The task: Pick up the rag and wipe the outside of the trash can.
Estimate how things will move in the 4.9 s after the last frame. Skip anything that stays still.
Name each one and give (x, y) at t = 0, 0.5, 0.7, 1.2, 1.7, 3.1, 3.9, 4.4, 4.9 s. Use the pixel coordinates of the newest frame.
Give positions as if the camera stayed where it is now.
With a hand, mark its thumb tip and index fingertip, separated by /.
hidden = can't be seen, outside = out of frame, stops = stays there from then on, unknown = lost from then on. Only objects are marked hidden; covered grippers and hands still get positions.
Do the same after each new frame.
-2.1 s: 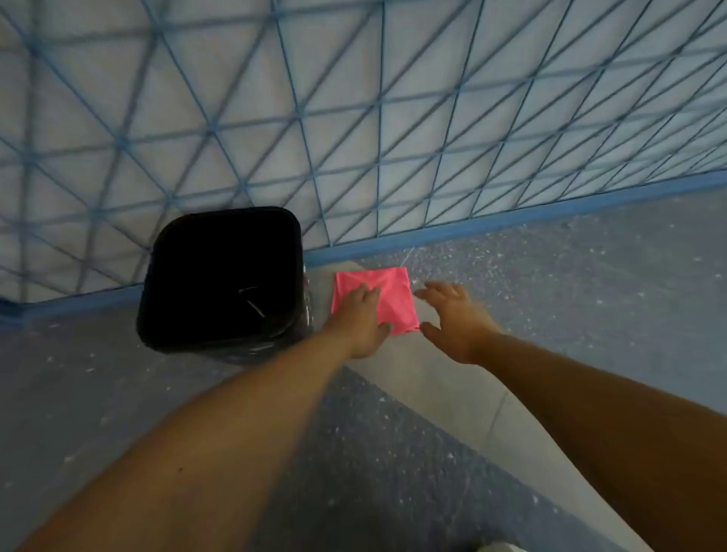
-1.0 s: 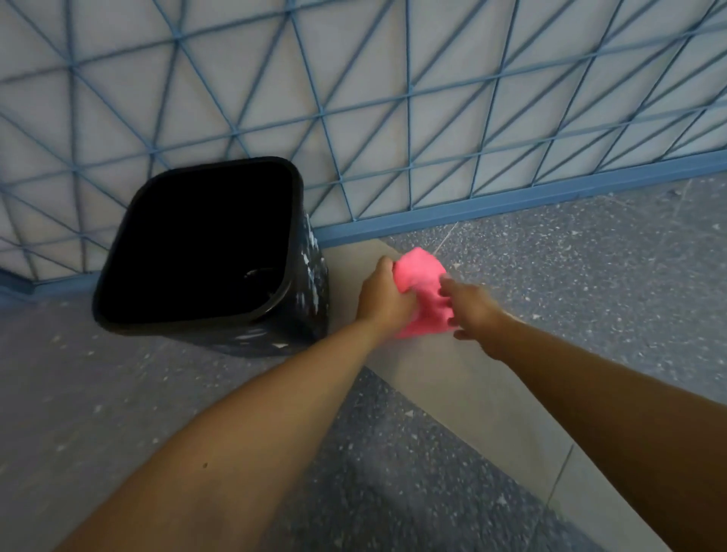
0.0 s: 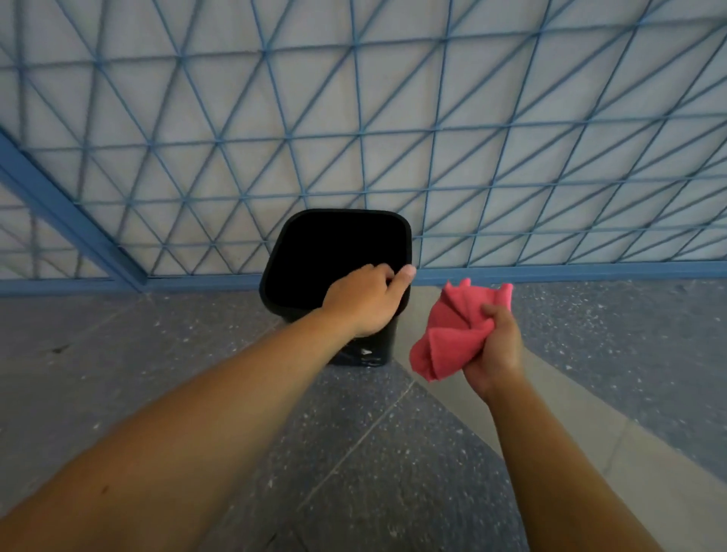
pink rag: (460, 329) (439, 334) (421, 292) (414, 277) (415, 301) (424, 292) (424, 280) (429, 277) (424, 290)
left hand: (413, 268)/(394, 285) (406, 306)/(380, 323) (411, 312)/(387, 324) (414, 318)/(387, 330) (413, 308)/(395, 326) (418, 298)/(399, 326) stops
right hand: (478, 309)/(479, 287) (457, 314)/(434, 302) (428, 277)/(410, 268) (416, 271)/(394, 259) (407, 301)/(383, 294) (421, 289)/(397, 280) (431, 273)/(407, 260) (412, 264)/(395, 268) (410, 292)/(390, 284)

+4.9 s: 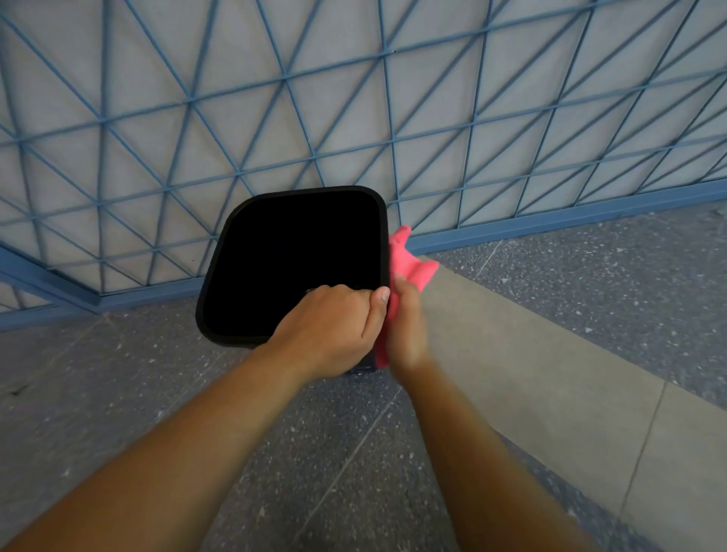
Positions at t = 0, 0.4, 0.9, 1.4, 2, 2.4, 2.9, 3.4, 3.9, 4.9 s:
pink rag: (403, 271) (399, 266) (405, 257) (403, 273) (425, 313) (427, 335) (378, 293) (375, 287) (374, 283) (375, 294)
black trash can: (299, 272) (297, 273) (299, 274) (299, 272) (302, 269) (289, 279) (284, 287) (278, 289) (276, 289) (272, 288)
left hand: (388, 284)/(373, 320) (388, 283)/(370, 321) (390, 285)/(373, 321) (392, 287)/(376, 316) (385, 313)/(338, 332) (348, 331)/(323, 346) (359, 344)/(323, 371) (359, 343)/(324, 368) (363, 342)/(328, 365) (363, 334)/(334, 356)
right hand: (386, 277)/(361, 269) (388, 263)/(361, 254) (399, 262)/(373, 251) (393, 279)/(368, 270) (440, 295)/(411, 296) (433, 321)/(413, 327) (365, 261)/(364, 259) (365, 274)/(361, 254) (366, 269)/(364, 249) (354, 303)/(339, 282)

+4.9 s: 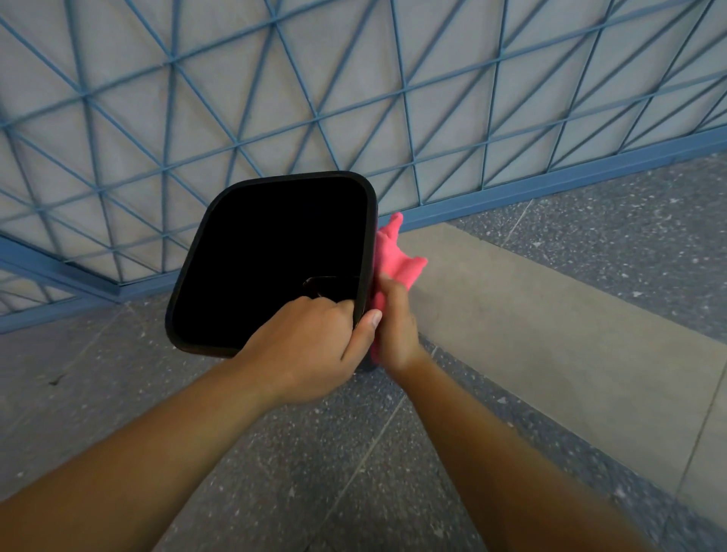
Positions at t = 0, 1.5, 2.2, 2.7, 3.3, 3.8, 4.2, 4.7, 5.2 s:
pink rag: (393, 267) (391, 279) (392, 286) (392, 262) (396, 285) (396, 264) (399, 268) (392, 303) (394, 275)
left hand: (381, 312)/(351, 337) (379, 300)/(353, 331) (381, 302)/(357, 329) (380, 300)/(354, 328) (384, 303)/(360, 328) (387, 298)/(353, 334) (393, 296)/(359, 321) (389, 301)/(357, 324) (388, 292)/(360, 318)
right hand: (370, 278)/(354, 257) (365, 278)/(364, 259) (365, 297)/(343, 284) (380, 264)/(375, 246) (368, 295)/(344, 289) (397, 258)/(376, 246) (394, 273)/(373, 259) (361, 320)/(343, 324) (371, 283)/(362, 271)

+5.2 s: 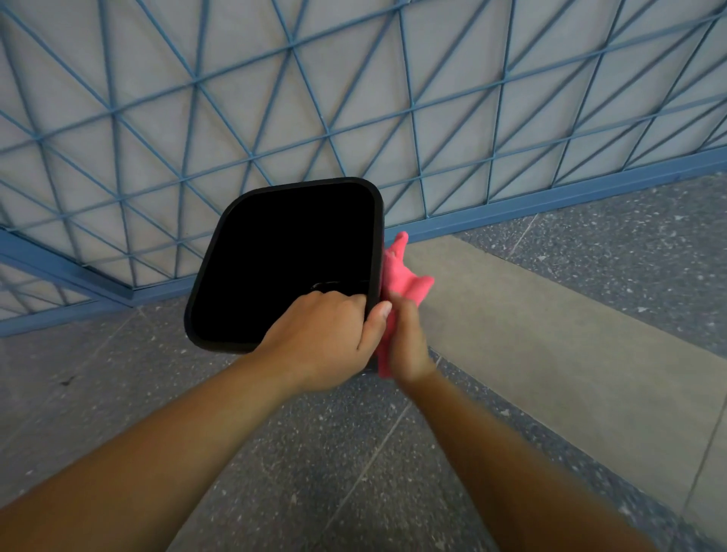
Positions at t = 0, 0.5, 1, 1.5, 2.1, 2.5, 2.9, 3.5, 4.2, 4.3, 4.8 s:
pink rag: (400, 286) (400, 216) (398, 227) (467, 290) (399, 353) (392, 321) (394, 322) (385, 339) (388, 334) (385, 331) (387, 338)
black trash can: (291, 269) (293, 266) (293, 268) (295, 277) (298, 274) (304, 262) (302, 264) stops
left hand: (393, 302)/(366, 326) (391, 301)/(363, 332) (391, 303)/(361, 332) (390, 324)/(344, 349) (383, 329)/(334, 356) (390, 327)/(345, 351) (387, 323)/(342, 350) (389, 313)/(351, 344) (385, 301)/(346, 344) (385, 302)/(346, 346) (384, 297)/(344, 337)
right hand: (377, 293)/(368, 281) (389, 217)/(371, 197) (381, 229)/(368, 228) (485, 280)/(447, 277) (401, 333)/(398, 306) (393, 300)/(391, 282) (391, 284)/(403, 284) (359, 319)/(367, 300) (379, 299)/(391, 288) (370, 296)/(388, 287) (379, 299)/(397, 284)

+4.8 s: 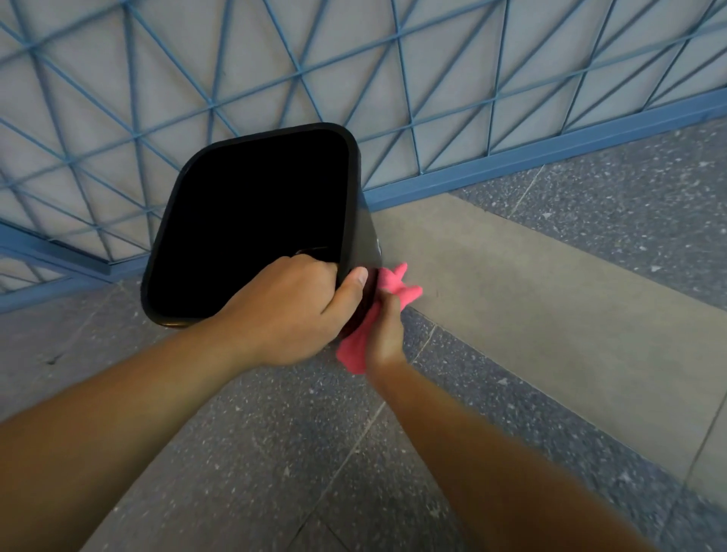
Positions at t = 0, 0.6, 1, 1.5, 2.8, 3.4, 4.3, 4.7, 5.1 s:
pink rag: (377, 307) (374, 311) (373, 296) (371, 294) (368, 282) (426, 269) (378, 238) (384, 258) (385, 245)
left hand: (365, 265)/(322, 312) (364, 269)/(322, 308) (364, 268)/(324, 312) (363, 265)/(326, 310) (354, 257)/(325, 303) (362, 283)/(320, 316) stops
right hand: (367, 266)/(387, 249) (359, 273)/(374, 247) (352, 269)/(360, 255) (355, 289)/(347, 266) (350, 277)/(350, 256) (450, 248)/(435, 224) (360, 231)/(352, 225) (368, 235)/(363, 229) (360, 233)/(358, 226)

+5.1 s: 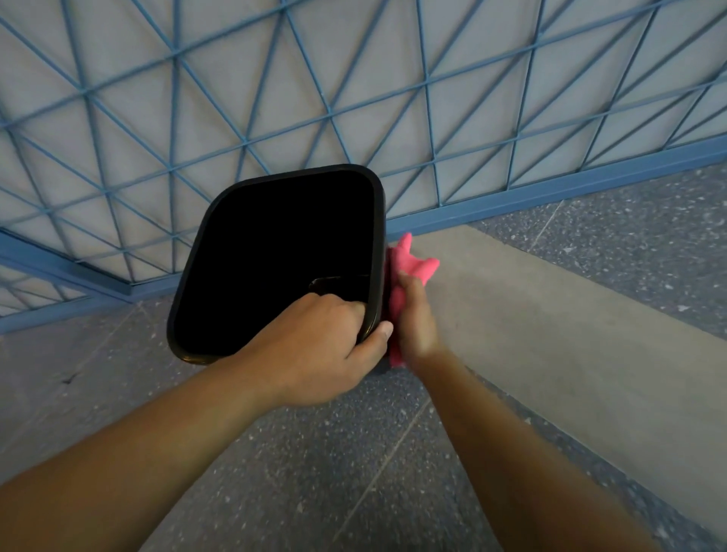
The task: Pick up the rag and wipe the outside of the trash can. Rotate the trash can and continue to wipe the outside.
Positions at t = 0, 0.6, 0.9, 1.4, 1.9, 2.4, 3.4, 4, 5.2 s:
pink rag: (406, 277) (405, 273) (404, 268) (400, 239) (398, 232) (397, 227) (404, 302) (468, 316) (476, 321)
black trash can: (284, 267) (284, 266) (283, 266) (284, 264) (283, 263) (283, 264) (278, 266) (277, 293) (286, 312)
left hand: (395, 322)/(350, 351) (397, 318)/(351, 350) (395, 319)/(349, 347) (396, 314)/(348, 343) (397, 310)/(350, 341) (396, 313)/(349, 343) (391, 300)/(343, 340) (327, 373)/(294, 380) (386, 371)/(359, 351)
right hand: (382, 266)/(378, 256) (383, 262)/(377, 255) (383, 255)/(382, 251) (392, 236)/(384, 215) (388, 217)/(378, 205) (384, 216)/(378, 201) (399, 282)/(392, 274) (494, 291)/(449, 284) (501, 304)/(466, 294)

